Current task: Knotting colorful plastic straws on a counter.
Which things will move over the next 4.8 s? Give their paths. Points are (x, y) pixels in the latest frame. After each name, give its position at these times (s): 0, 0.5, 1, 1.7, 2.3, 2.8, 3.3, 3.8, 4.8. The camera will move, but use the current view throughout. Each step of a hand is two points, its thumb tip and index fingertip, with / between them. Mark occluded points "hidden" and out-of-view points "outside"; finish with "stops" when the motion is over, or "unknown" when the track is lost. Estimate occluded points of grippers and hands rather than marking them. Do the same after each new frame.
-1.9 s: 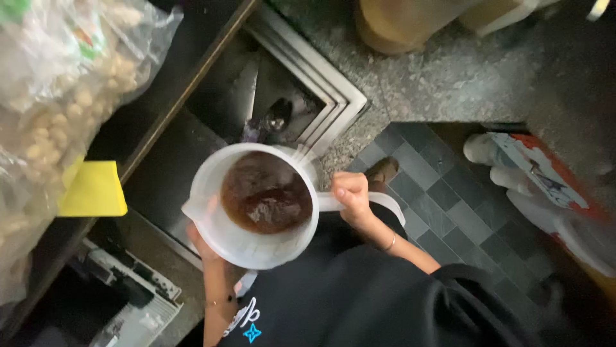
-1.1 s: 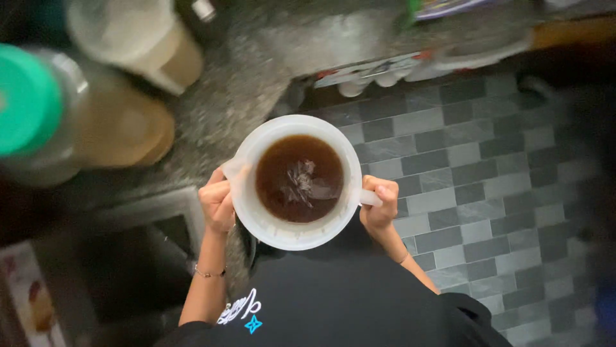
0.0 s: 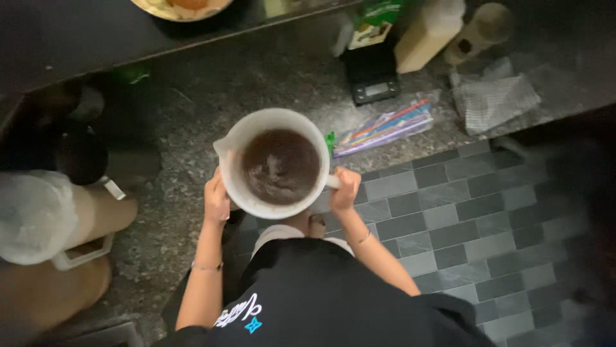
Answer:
translucent white plastic pitcher: (275, 164) (237, 86) (231, 82) (348, 86) stops
clear plastic bag with green end: (380, 128) (380, 128) (380, 128) (399, 134) (397, 127) (389, 124) (391, 123) (387, 132) (381, 132)
bunch of colorful plastic straws: (383, 129) (383, 129) (383, 129) (400, 134) (397, 128) (388, 127) (387, 126) (384, 135) (376, 137)
left hand: (224, 177)/(233, 162) (198, 136)/(207, 126) (225, 166)/(218, 157) (402, 149)/(405, 143) (362, 154)/(362, 144) (344, 152)/(338, 143) (348, 153)/(337, 134) (346, 155)/(334, 132) (349, 159)/(337, 136)
right hand: (344, 177)/(338, 188) (311, 100)/(309, 117) (280, 122)/(275, 119) (440, 156)/(432, 153) (438, 213)/(428, 206) (456, 195)/(443, 184) (459, 118)/(451, 112) (415, 135)/(422, 112) (409, 142)/(404, 117)

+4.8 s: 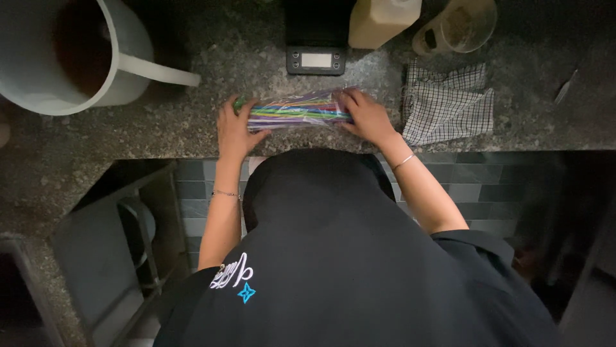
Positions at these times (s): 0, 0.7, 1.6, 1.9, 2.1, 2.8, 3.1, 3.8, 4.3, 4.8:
clear plastic bag with green end: (295, 110) (290, 115) (304, 114) (252, 117) (229, 118) (200, 102) stops
bunch of colorful plastic straws: (300, 112) (294, 120) (321, 117) (368, 107) (374, 92) (292, 118) (295, 122) (287, 130) stops
green plastic straw: hidden hidden hidden hidden hidden hidden hidden (299, 84) (300, 119) (306, 124)
left hand: (268, 132)/(254, 101) (260, 131)/(251, 100) (243, 123)/(241, 118) (193, 139)/(197, 137) (178, 152)/(184, 151) (198, 151)/(183, 147) (270, 148)/(266, 133) (294, 110)/(289, 90) (289, 132)/(292, 125) (281, 151)/(288, 145)
right hand: (342, 125)/(340, 93) (337, 133)/(335, 110) (374, 132)/(374, 116) (419, 121)/(414, 106) (417, 117)/(419, 100) (335, 139)/(336, 113) (330, 120)/(332, 110) (312, 141)/(312, 134) (336, 97)/(320, 96) (381, 51)/(366, 68)

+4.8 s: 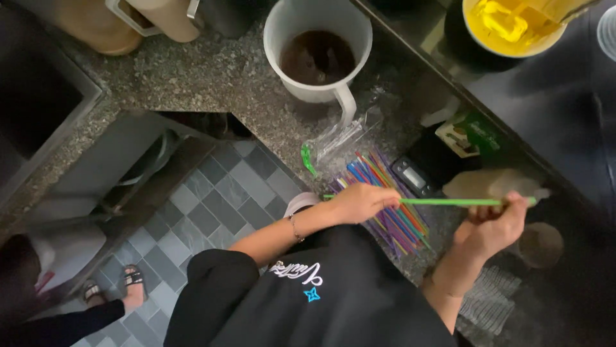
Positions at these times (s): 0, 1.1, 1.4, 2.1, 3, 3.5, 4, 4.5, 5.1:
green plastic straw: (429, 201) (395, 182) (392, 177) (389, 183) (400, 174) (405, 189) (406, 186) (393, 175) (412, 156)
left hand: (394, 203)/(398, 203) (401, 168)/(406, 168) (402, 163)/(410, 155) (398, 165)/(413, 162) (397, 185)/(401, 177) (397, 195)/(405, 187) (397, 190)/(403, 181) (387, 184)/(392, 177) (409, 158)/(419, 153)
right hand: (531, 203)/(510, 204) (417, 181)/(436, 161) (405, 183)/(410, 173) (408, 183)/(410, 177) (424, 174)/(428, 175) (403, 177)/(411, 165) (443, 182)/(440, 177) (517, 205)/(517, 188) (456, 198)/(459, 190)

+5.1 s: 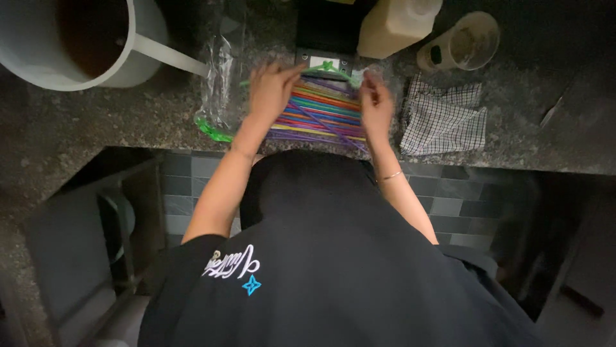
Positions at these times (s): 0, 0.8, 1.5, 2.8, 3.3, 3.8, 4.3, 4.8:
green plastic straw: (303, 71) (316, 60) stops
purple plastic straw: hidden (315, 90) (284, 77) (312, 125) (329, 117) (342, 117) (339, 122) (340, 106)
left hand: (297, 80)/(303, 67) (282, 92)/(263, 70) (273, 84)/(265, 70) (299, 98)/(314, 91) (318, 96)/(322, 108) (338, 97)/(332, 98) (345, 100)/(347, 94) (335, 104)/(333, 98)
right hand: (366, 86)/(365, 75) (364, 108)/(366, 104) (341, 112)/(340, 108) (334, 114)/(321, 122) (345, 99)/(341, 87) (358, 113)/(357, 105) (359, 109)/(357, 103) (353, 103)/(349, 98)

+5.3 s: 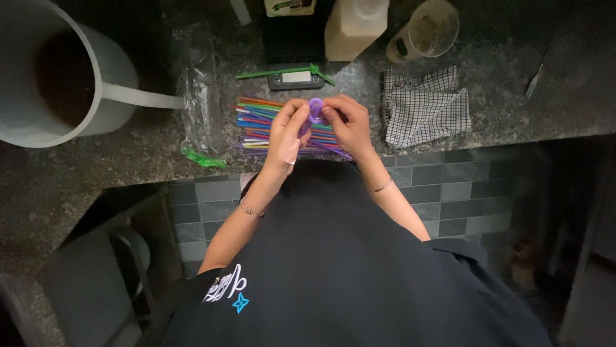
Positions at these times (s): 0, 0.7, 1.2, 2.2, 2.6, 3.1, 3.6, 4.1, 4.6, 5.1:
purple plastic straw: (314, 116) (302, 113) (296, 119) (291, 79) (280, 86) stops
purple plastic straw: hidden hidden hidden hidden hidden (300, 106) (309, 108) (263, 81) (252, 85) (263, 119)
left hand: (304, 107)/(309, 110) (306, 115)/(301, 115) (299, 124)/(302, 119) (285, 84)/(287, 74) (286, 103)/(285, 92) (287, 116)/(285, 102) (275, 114)/(274, 105) (278, 118)/(282, 115) (276, 118)/(292, 107) (269, 118)/(277, 116)
right hand: (323, 109)/(321, 105) (319, 103)/(314, 90) (320, 112)/(315, 98) (374, 94)/(366, 87) (340, 120)/(341, 107) (338, 121)/(341, 118) (353, 103)/(352, 95) (288, 142)/(286, 136) (289, 148)/(293, 144) (321, 111)/(318, 105)

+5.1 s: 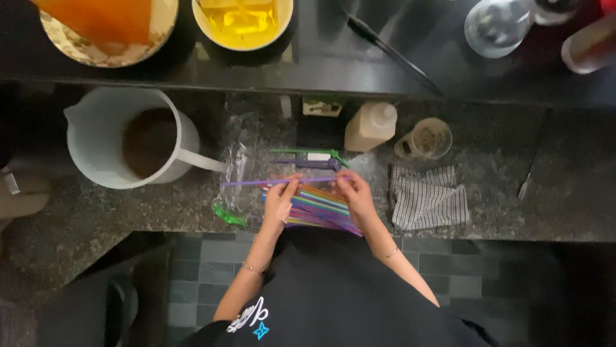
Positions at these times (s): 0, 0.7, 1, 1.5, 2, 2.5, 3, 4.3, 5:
purple plastic straw: (289, 181) (319, 197) (326, 197) (313, 177) (328, 199) (333, 195) (326, 196) (328, 190) (334, 181)
left hand: (295, 180)/(301, 179) (318, 199)/(316, 183) (321, 204)/(316, 204) (301, 187)/(301, 182) (314, 192)/(314, 193) (317, 178)/(321, 177) (324, 182)/(328, 174) (330, 189)/(332, 172) (325, 186)/(334, 175)
right hand: (340, 181)/(338, 175) (352, 178)/(345, 181) (371, 168)/(362, 173) (378, 163)/(365, 158) (338, 192)/(329, 189) (344, 177)/(339, 169) (332, 185)/(330, 177) (336, 184)/(336, 171) (384, 163)/(387, 160)

